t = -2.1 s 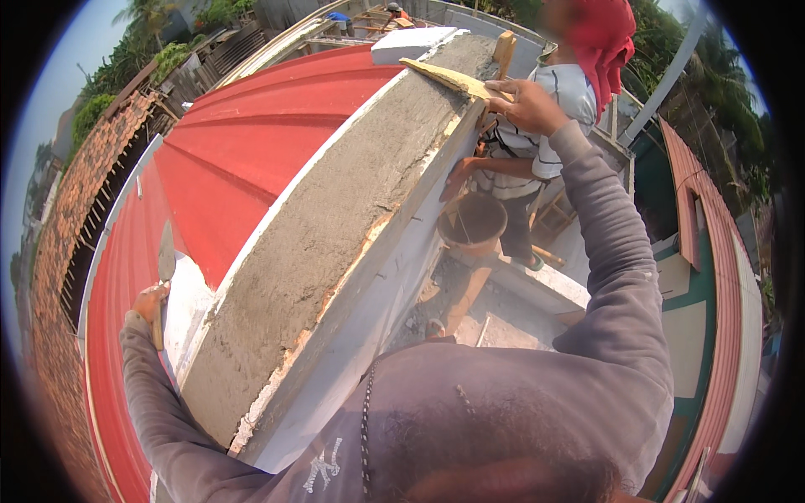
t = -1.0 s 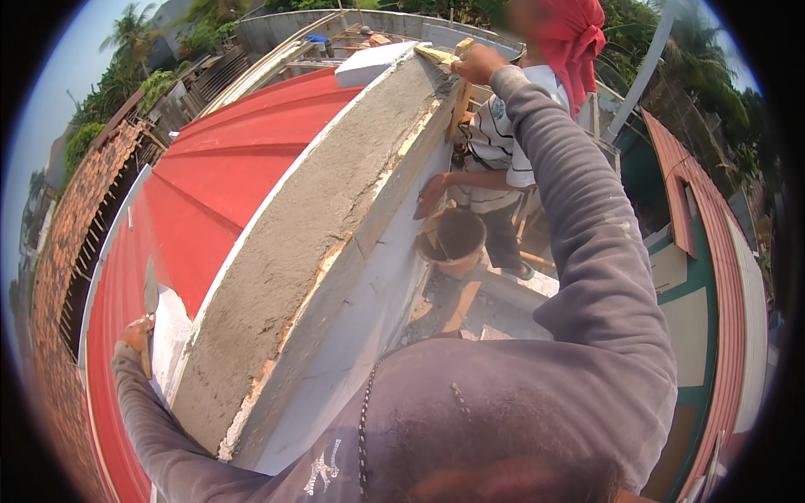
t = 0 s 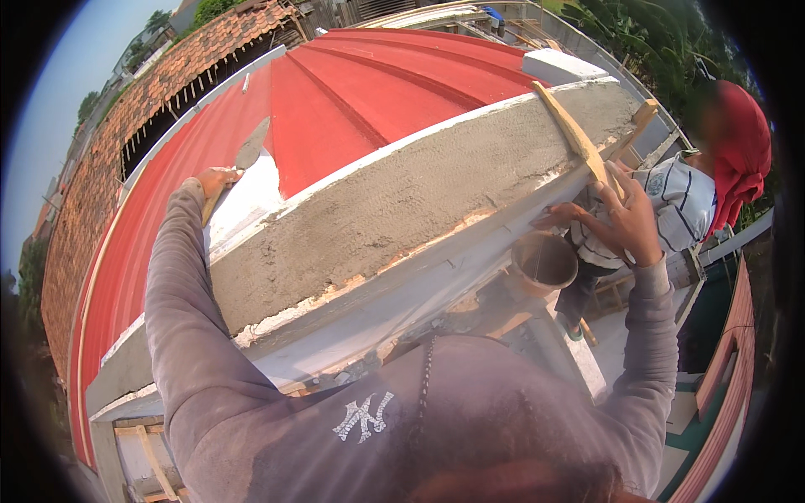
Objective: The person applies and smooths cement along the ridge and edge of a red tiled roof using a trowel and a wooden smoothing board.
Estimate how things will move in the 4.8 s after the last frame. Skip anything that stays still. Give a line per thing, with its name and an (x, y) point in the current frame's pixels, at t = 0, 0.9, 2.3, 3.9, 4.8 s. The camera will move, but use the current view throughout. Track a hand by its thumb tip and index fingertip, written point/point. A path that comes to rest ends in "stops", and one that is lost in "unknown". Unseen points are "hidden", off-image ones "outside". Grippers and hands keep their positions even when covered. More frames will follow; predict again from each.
tapered wooden smoothing board: (581, 142) (318, 72) (317, 306) (376, 252) (383, 246)
right hand: (598, 198)/(605, 168) (336, 90)/(362, 72) (365, 375)/(368, 321) (397, 331)/(418, 290) (395, 320)/(422, 300)

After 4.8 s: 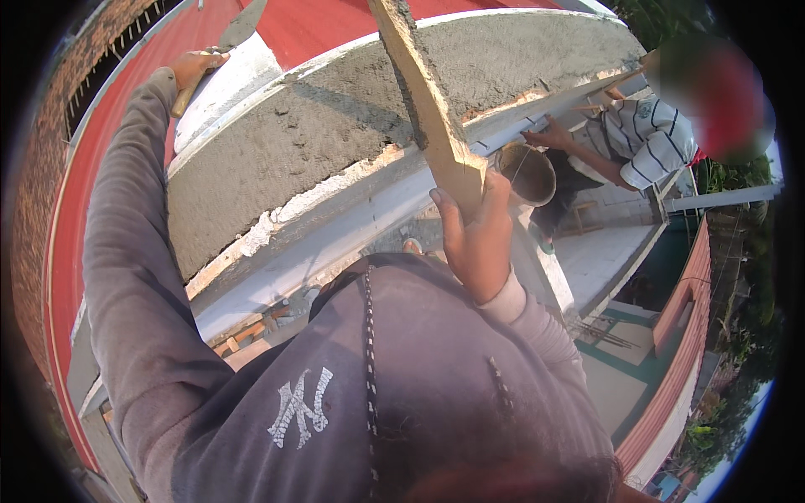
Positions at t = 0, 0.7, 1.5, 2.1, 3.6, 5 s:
metal trowel with wooden handle: (224, 45) (223, 46) (224, 48) (226, 47) (219, 53) (198, 44)
tapered wooden smoothing board: (430, 113) (504, 152) (483, 133) (495, 122) (542, 89) (438, 85)
left hand: (227, 54)/(221, 70) (227, 54)/(222, 69) (226, 56)/(219, 69) (227, 58)/(219, 70) (215, 66)/(210, 72) (202, 57)/(191, 64)
right hand: (441, 197)/(475, 173) (505, 250)/(520, 227) (520, 228)/(547, 209) (528, 213)/(553, 206) (581, 149)/(597, 142) (518, 137)/(526, 108)

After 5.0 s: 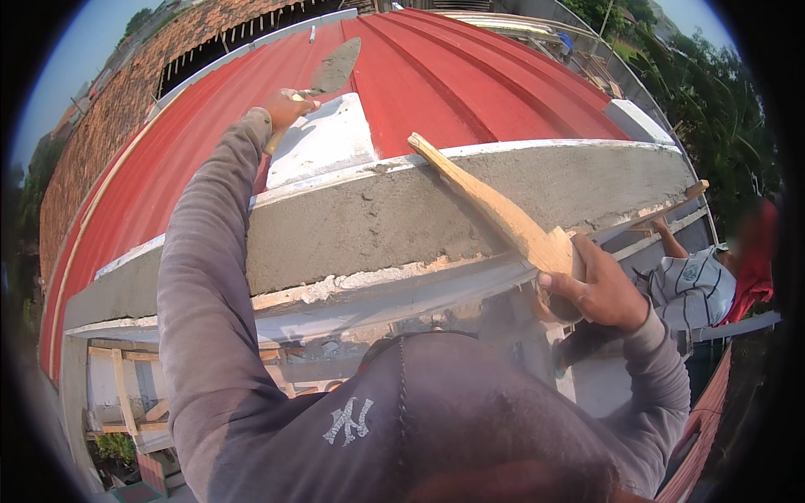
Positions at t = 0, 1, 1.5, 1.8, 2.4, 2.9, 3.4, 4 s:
metal trowel with wooden handle: (316, 89) (136, 310) (141, 313) (140, 308) (139, 302) (136, 319) (150, 352) (179, 350)
tapered wooden smoothing board: (502, 211) (468, 240) (455, 231) (383, 257) (293, 286) (245, 249) (193, 280) (149, 296)
left hand: (317, 104)/(304, 104) (165, 320)/(156, 305) (165, 318)/(160, 302) (169, 314)/(162, 301) (173, 315)/(154, 296) (156, 318)/(149, 303) (167, 346)/(162, 330) (191, 347)/(182, 324)
right hand: (550, 274)/(568, 246) (510, 336)/(547, 258) (491, 334)/(528, 255) (440, 346)/(464, 261) (364, 345)/(363, 253) (307, 261)/(288, 202) (248, 266)/(217, 251) (187, 290)/(168, 275)

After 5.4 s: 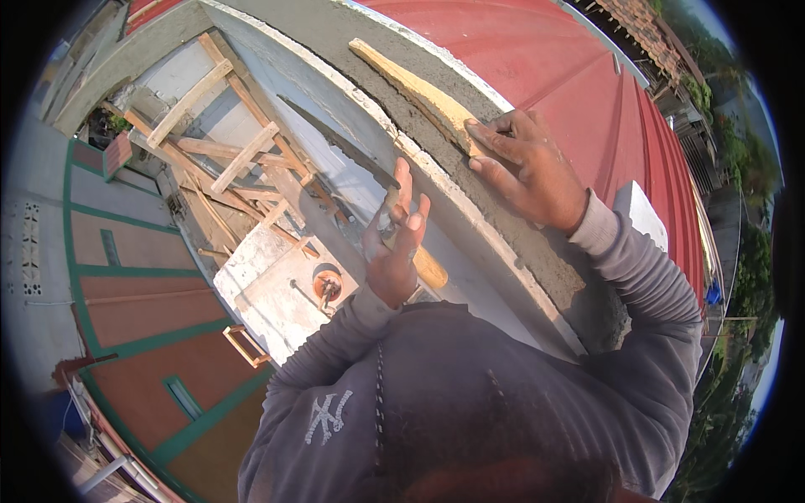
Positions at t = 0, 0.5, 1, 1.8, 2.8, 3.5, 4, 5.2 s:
metal trowel with wooden handle: (381, 184) (383, 182) (391, 181) (404, 181) stops
tapered wooden smoothing board: (430, 101) (404, 96) (302, 22) (318, 36) (346, 43) (351, 39) (360, 41) (352, 58)
left hand: (417, 216)/(406, 174) (415, 217)/(404, 170) (421, 220)/(406, 171) (423, 226)/(406, 192) (425, 225)/(410, 188) (426, 223)/(405, 181) (427, 223)/(404, 188) (426, 224)/(403, 192)
right hand: (480, 159)/(475, 123) (458, 155)/(450, 118) (324, 37)/(330, 21) (353, 58)/(353, 40) (392, 71)/(385, 51) (394, 63)/(389, 45) (403, 67)/(399, 49) (398, 89)/(393, 66)

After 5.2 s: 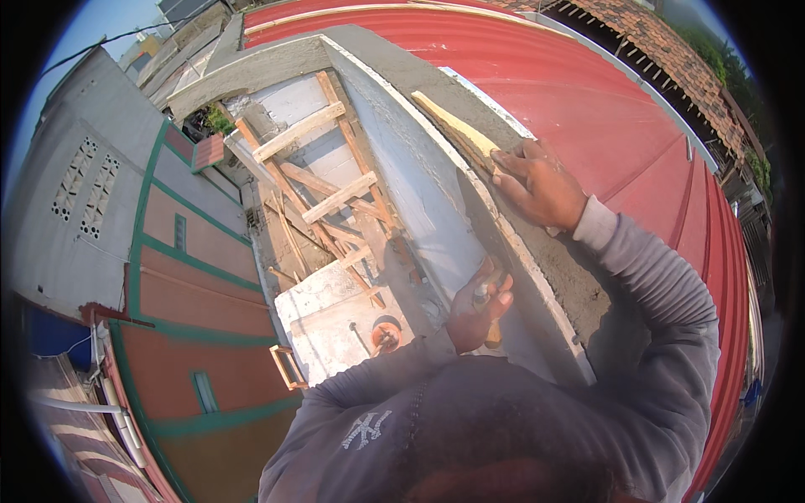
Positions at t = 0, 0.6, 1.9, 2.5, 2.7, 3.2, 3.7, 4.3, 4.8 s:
metal trowel with wooden handle: (491, 251) (497, 245) (339, 197) (195, 90) (181, 90) (178, 76) (188, 77) stops
tapered wooden smoothing board: (468, 138) (499, 136) (460, 95) (457, 92) (457, 91) (450, 90) (379, 47) (338, 27) (338, 25)
left hand: (505, 296)/(490, 265) (511, 291)/(499, 263) (360, 215)/(365, 218) (211, 93)/(210, 98) (197, 86)/(193, 92) (194, 75)/(193, 81) (203, 78)/(197, 86) stops
right hand: (502, 173)/(499, 151) (525, 186)/(525, 162) (485, 121)/(487, 105) (492, 128)/(488, 106) (492, 130)/(486, 106) (479, 125)/(476, 101) (393, 63)/(397, 51) (342, 34)/(349, 30) (343, 34)/(349, 30)

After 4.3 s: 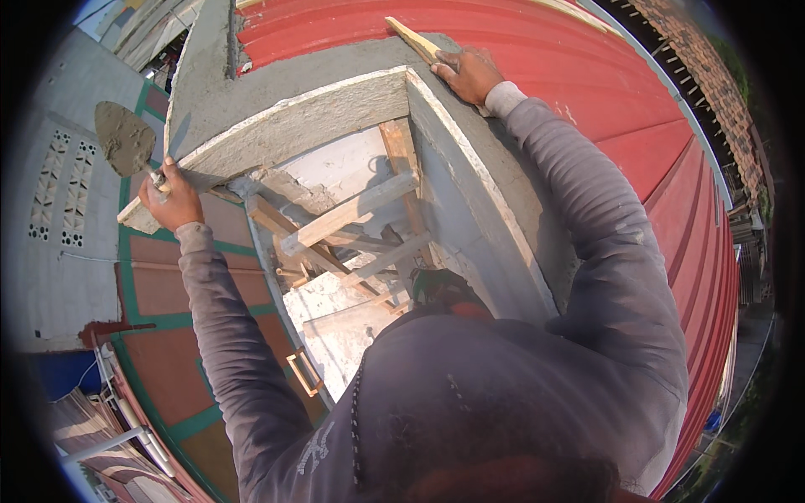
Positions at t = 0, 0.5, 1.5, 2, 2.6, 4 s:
metal trowel with wooden handle: (138, 161) (138, 159) (129, 190) (124, 207) (129, 208) (145, 163)
tapered wooden smoothing board: (425, 48) (423, 42) (405, 54) (410, 52) (352, 67) (199, 75)
left hand: (170, 158)/(166, 169) (171, 158)/(168, 169) (164, 181)/(156, 193) (155, 201)/(146, 210) (167, 192)/(164, 203) (173, 161)/(171, 169)
right hand: (437, 70)/(441, 56) (437, 67)/(440, 55) (452, 81)/(440, 60) (452, 76)/(438, 55) (400, 68)/(383, 48) (215, 86)/(220, 68)

